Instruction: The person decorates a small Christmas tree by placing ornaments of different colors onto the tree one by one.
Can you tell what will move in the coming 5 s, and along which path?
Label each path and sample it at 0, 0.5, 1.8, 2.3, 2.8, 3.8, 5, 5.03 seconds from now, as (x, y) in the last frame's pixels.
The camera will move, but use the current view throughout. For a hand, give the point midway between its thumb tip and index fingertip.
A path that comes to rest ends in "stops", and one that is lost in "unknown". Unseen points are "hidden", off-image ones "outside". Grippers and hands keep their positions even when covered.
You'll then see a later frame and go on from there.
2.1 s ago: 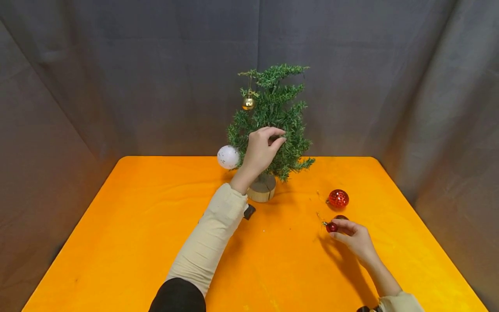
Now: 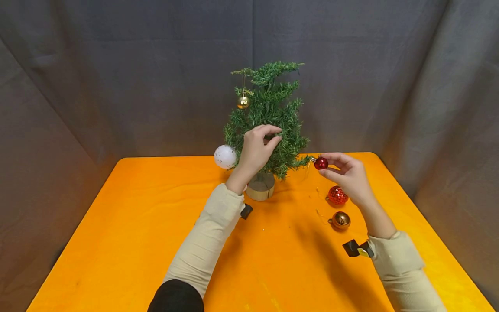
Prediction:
small dark red ball ornament: (321, 163) (317, 154) (306, 139) (302, 137) (306, 142) (287, 161) (274, 161) (273, 161)
left hand: (281, 136) (281, 136) (282, 139) (289, 146) (284, 144) (280, 136) (280, 132) (280, 132)
right hand: (317, 164) (312, 155) (302, 140) (299, 139) (302, 143) (286, 161) (280, 134) (281, 134)

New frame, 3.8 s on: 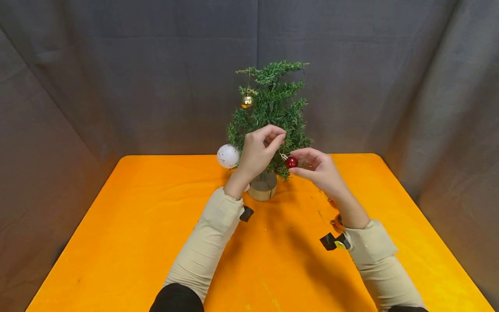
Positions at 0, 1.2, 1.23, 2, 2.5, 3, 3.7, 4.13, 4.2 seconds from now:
small dark red ball ornament: (291, 162) (277, 162) (277, 162) (280, 158) (278, 157) (280, 156) (277, 156) stops
left hand: (284, 137) (284, 132) (283, 132) (281, 126) (281, 125) (283, 124) (280, 125) stops
right hand: (289, 161) (284, 134) (284, 134) (289, 129) stops

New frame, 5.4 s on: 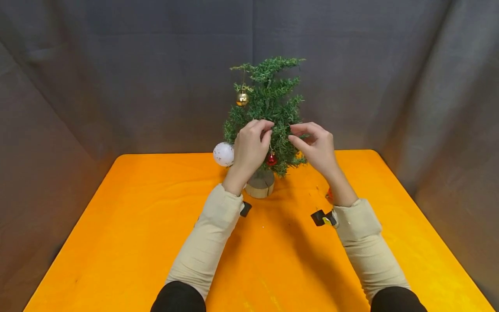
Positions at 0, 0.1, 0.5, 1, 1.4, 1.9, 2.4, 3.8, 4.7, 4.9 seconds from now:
left hand: (273, 129) (272, 130) (275, 134) (285, 145) (294, 152) stops
right hand: (289, 134) (292, 135) (300, 141) (309, 151) (315, 157) (322, 167) (324, 172) (337, 203) (337, 210) (337, 212)

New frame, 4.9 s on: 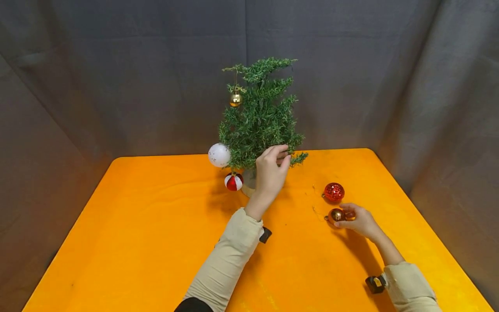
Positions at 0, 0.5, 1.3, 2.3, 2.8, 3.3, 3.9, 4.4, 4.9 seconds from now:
shiny bronze ball ornament: (336, 217) (336, 215) (334, 211) (330, 193) (329, 187) (329, 182) (328, 177) (326, 174) (324, 174)
left hand: (288, 151) (288, 151) (288, 151) (287, 151) (287, 151) (286, 153) (289, 159) (292, 161) (296, 162)
right hand: (333, 211) (332, 212) (331, 209) (328, 193) (327, 186) (328, 181) (326, 176) (325, 174) (323, 173)

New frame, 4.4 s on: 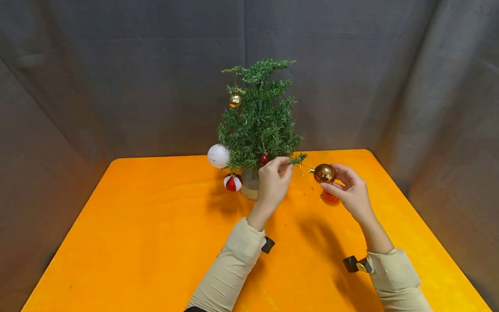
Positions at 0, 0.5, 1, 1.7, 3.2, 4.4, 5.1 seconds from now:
shiny bronze ball ornament: (324, 174) (323, 174) (321, 174) (318, 174) (304, 187) (295, 175) (290, 171)
left hand: (291, 162) (295, 163) (297, 165) (297, 164) (296, 163) (287, 160) (284, 152)
right hand: (323, 174) (321, 174) (320, 174) (317, 175) (302, 173) (294, 160) (290, 153)

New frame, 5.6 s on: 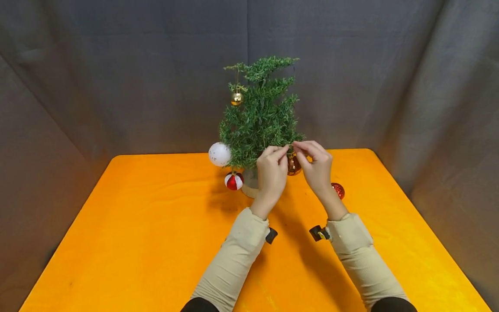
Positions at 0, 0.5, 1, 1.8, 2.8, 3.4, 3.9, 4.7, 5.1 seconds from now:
left hand: (286, 148) (286, 146) (285, 147) (284, 150) (288, 151) (293, 149) (292, 139) (287, 115) (285, 107)
right hand: (293, 145) (290, 145) (290, 147) (291, 149) (293, 153) (296, 155) (298, 161) (300, 168) (303, 173)

